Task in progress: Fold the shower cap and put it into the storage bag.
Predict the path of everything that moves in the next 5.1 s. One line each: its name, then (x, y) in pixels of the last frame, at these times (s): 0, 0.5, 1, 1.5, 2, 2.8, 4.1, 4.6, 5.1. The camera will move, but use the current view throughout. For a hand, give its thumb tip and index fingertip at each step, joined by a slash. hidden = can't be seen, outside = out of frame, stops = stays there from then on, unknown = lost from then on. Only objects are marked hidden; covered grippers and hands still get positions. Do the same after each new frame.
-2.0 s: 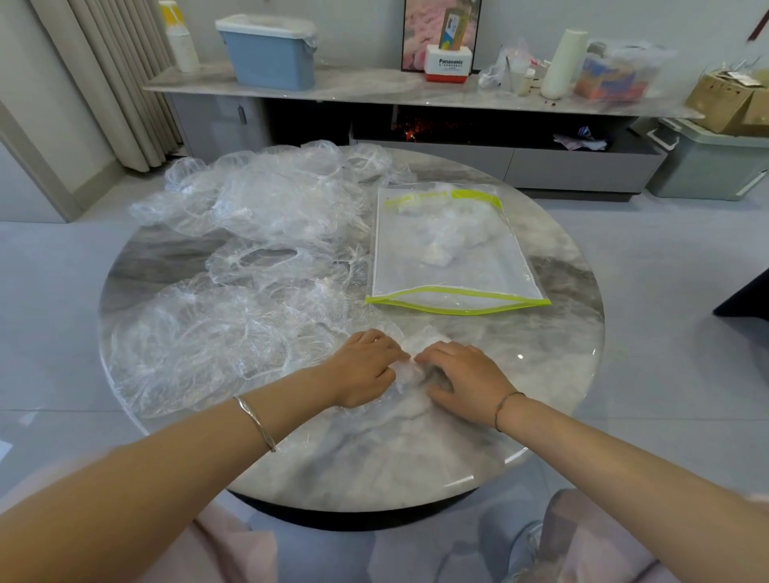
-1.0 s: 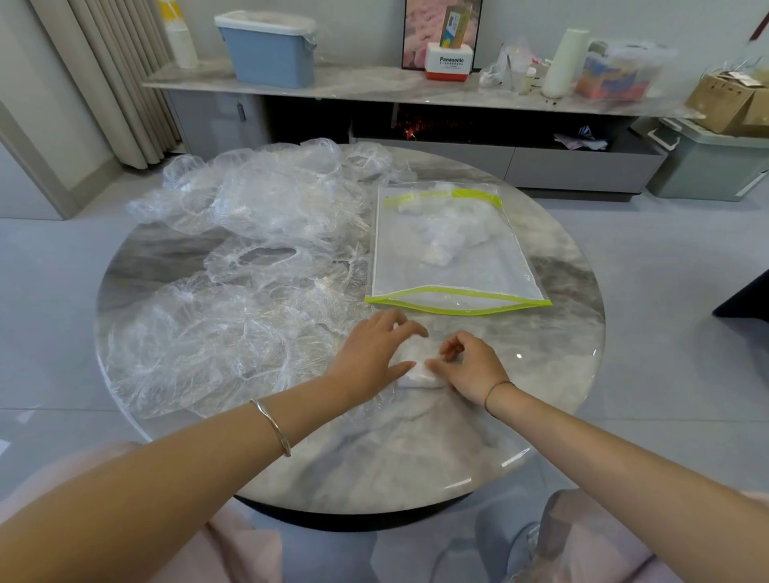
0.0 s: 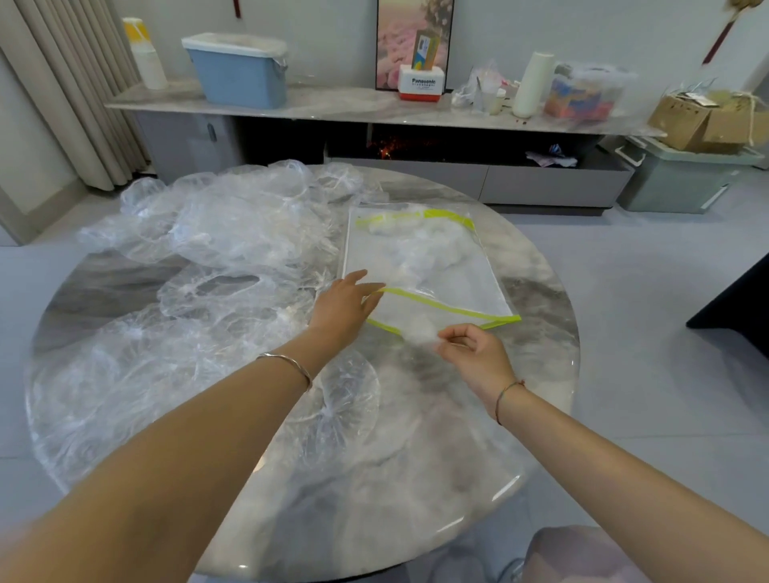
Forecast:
clear plastic shower cap: (330, 406) (330, 406) (330, 406) (302, 425) (364, 381) (383, 389) (369, 383) (375, 387) (362, 387)
left hand: (378, 292)/(382, 281) (389, 236)/(396, 247) (383, 268)/(386, 255) (349, 396)/(338, 334) (353, 427)/(370, 397) (323, 398)/(330, 414) (330, 418)/(338, 371) (338, 397)/(325, 407) (340, 387)/(337, 343)
right hand: (434, 343)/(441, 337) (401, 294)/(402, 284) (405, 312)/(409, 288) (365, 419)/(347, 379) (401, 460)/(407, 401) (426, 376)/(432, 373) (375, 434)/(368, 408) (408, 378)/(406, 397) (378, 406)/(372, 387)

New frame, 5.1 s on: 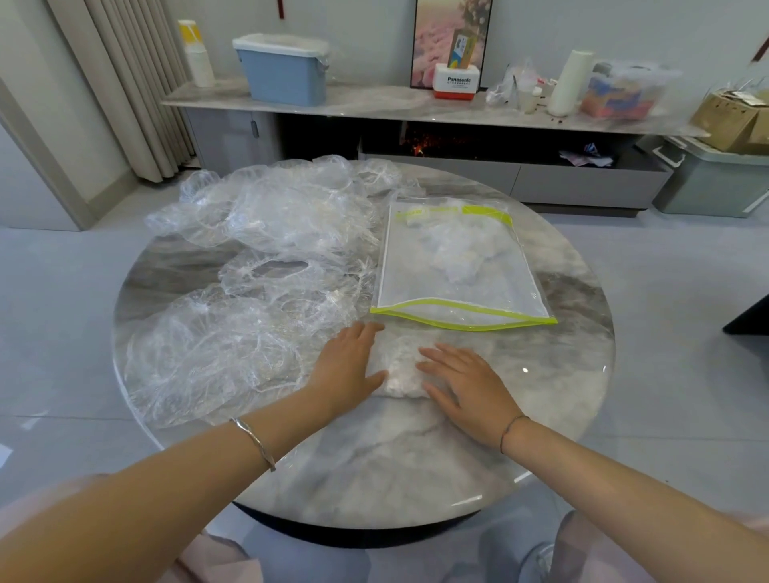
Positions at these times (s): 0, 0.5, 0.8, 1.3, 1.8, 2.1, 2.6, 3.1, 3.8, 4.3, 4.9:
clear plastic shower cap: (404, 367) (411, 365) (409, 368) (406, 378) (421, 377) (425, 377) (401, 369) (400, 367) (409, 376) (447, 330) (460, 292)
clear storage bag with green zipper: (455, 263) (455, 263) (455, 263) (455, 263) (455, 263) (455, 263) (455, 263) (455, 263) (455, 263) (462, 258) (473, 251)
left hand: (386, 364)/(384, 324) (404, 397)/(410, 366) (392, 379)/(395, 360) (388, 370)/(376, 372) (404, 414)/(418, 367) (413, 416)/(420, 367) (357, 381)/(385, 383) (386, 387)/(394, 362) (399, 351)/(392, 333) (418, 293)/(414, 291) (428, 237)/(425, 240)
right hand: (424, 381)/(415, 366) (417, 397)/(415, 378) (420, 399)/(418, 367) (423, 371)/(456, 388) (425, 369)/(446, 372) (441, 374)/(456, 366) (431, 392)/(406, 386) (412, 382)/(408, 383) (420, 369)/(429, 363) (459, 337)/(471, 331) (457, 294)/(454, 276)

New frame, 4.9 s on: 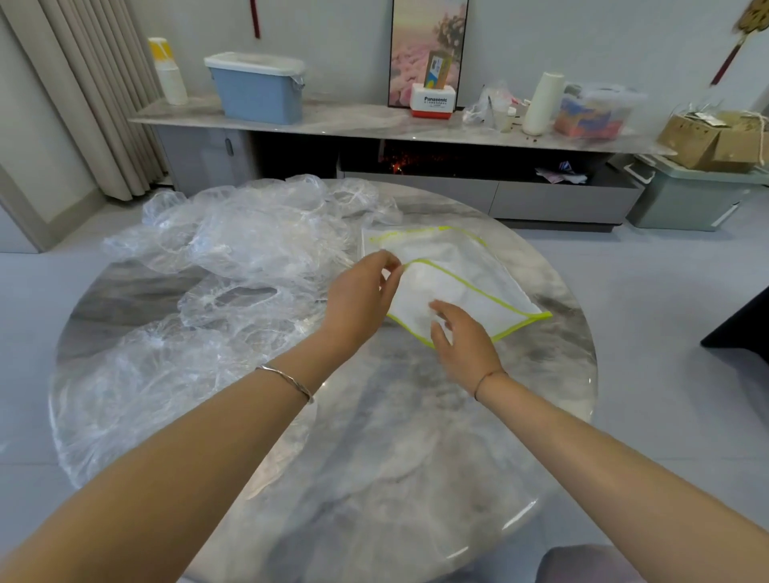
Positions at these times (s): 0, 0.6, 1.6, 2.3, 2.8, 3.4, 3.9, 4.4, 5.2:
clear plastic shower cap: hidden hidden (284, 430) (383, 412) (393, 412) (388, 425) (382, 419) (386, 418) (399, 419)
clear storage bag with green zipper: (447, 280) (434, 284) (434, 292) stops
left hand: (399, 265)/(397, 267) (391, 271)/(391, 275) (331, 329)/(321, 332) (361, 457)/(367, 404) (351, 411)/(348, 409) (378, 444)/(386, 388) (373, 431)/(378, 400) (354, 453)/(369, 405) (371, 402)/(365, 388)
right hand: (433, 323)/(430, 303) (401, 322)/(404, 298) (395, 384)/(394, 346) (419, 423)/(419, 427) (432, 400)/(441, 406) (406, 439)/(399, 382) (378, 467)/(371, 434) (401, 446)/(393, 438) (428, 396)/(442, 424)

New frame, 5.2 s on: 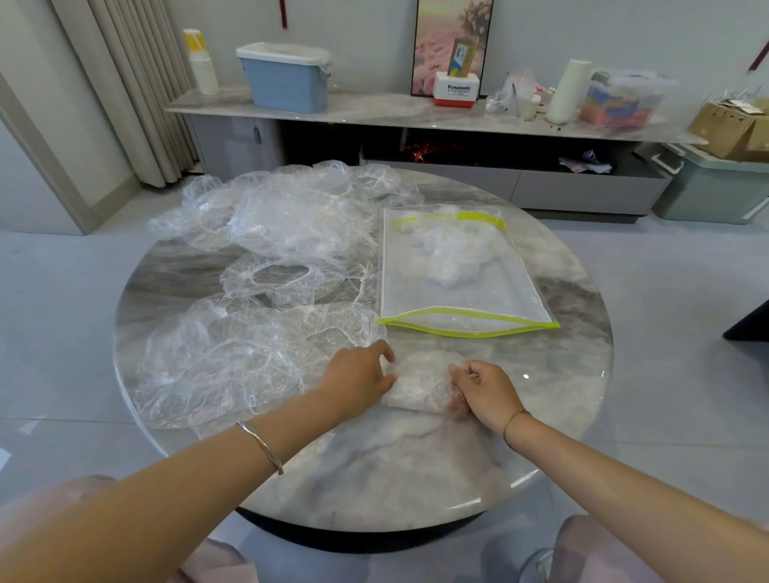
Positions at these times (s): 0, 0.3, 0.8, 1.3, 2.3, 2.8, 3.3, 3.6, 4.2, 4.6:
clear plastic shower cap: (423, 383) (432, 388) (428, 387) (426, 389) (433, 377) (440, 377) (420, 364) (417, 365) (420, 373) (421, 374)
left hand: (398, 367)/(391, 355) (424, 409)/(428, 397) (430, 419)/(428, 385) (419, 409)/(414, 392) (417, 389)/(422, 369) (420, 409)/(433, 372) (403, 384)/(417, 363) (395, 394)/(412, 360) (411, 372)/(400, 377) (410, 363)/(398, 346)
right hand: (449, 365)/(462, 390) (448, 366)/(455, 390) (444, 398)/(432, 364) (433, 408)/(433, 389) (442, 375)/(457, 382) (449, 372)/(469, 368) (437, 393)/(421, 372) (415, 406)/(414, 365) (430, 375)/(437, 371) (429, 363)/(437, 367)

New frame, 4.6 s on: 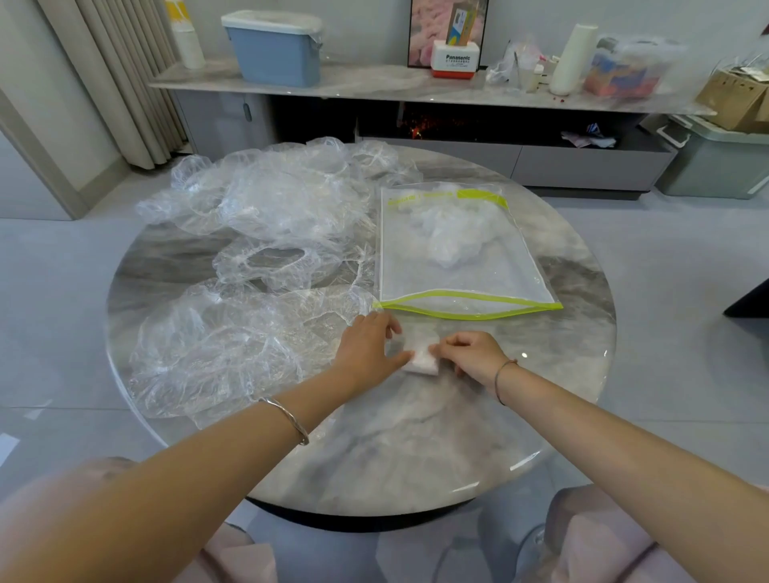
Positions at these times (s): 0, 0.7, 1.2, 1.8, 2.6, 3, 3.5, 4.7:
clear plastic shower cap: (422, 358) (479, 281) hidden hidden hidden hidden hidden hidden
clear plastic shower cap: (330, 322) (330, 322) (330, 322) (350, 341) (390, 343) (415, 344) (423, 349) (410, 335)
left hand: (410, 347)/(397, 330) (430, 232)/(421, 240) (433, 225)/(425, 233) (391, 317)/(376, 278) (381, 391)/(394, 354) (384, 333)/(396, 347) (405, 352)/(409, 323) (388, 376)/(386, 335)
right hand: (429, 347)/(438, 351) (472, 286)/(471, 273) (445, 273)/(450, 262) (438, 349)/(433, 323) (446, 388)/(428, 349) (447, 342)/(453, 354) (443, 337)/(450, 319) (432, 353)/(429, 367)

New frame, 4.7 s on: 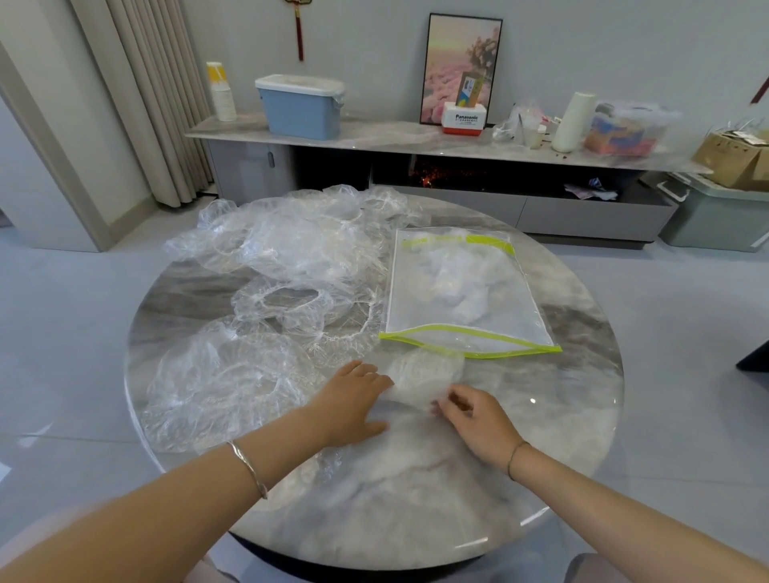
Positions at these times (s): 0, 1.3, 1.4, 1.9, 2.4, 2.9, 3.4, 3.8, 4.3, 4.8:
clear plastic shower cap: (421, 382) (426, 399) (424, 399) (421, 406) (435, 411) (423, 399) (415, 403) (425, 412) (440, 383) (481, 316)
clear storage bag with green zipper: (463, 291) (463, 291) (463, 291) (463, 291) (463, 291) (463, 291) (463, 291) (463, 291) (463, 291) (485, 286)
left hand: (395, 420)/(395, 378) (416, 410)/(423, 382) (414, 399)/(420, 380) (408, 391)/(397, 389) (418, 431)/(421, 393) (408, 414)/(418, 387) (397, 413)/(410, 395) (416, 396)/(395, 412) (419, 355)/(419, 308) (449, 259)/(456, 251)
right hand: (439, 399)/(437, 413) (434, 423)/(433, 401) (438, 414)/(436, 396) (431, 404)/(445, 400) (438, 409)/(460, 398) (446, 413)/(426, 399) (414, 420)/(421, 408) (427, 405)/(435, 389) (447, 385)/(460, 379) (472, 317)/(468, 302)

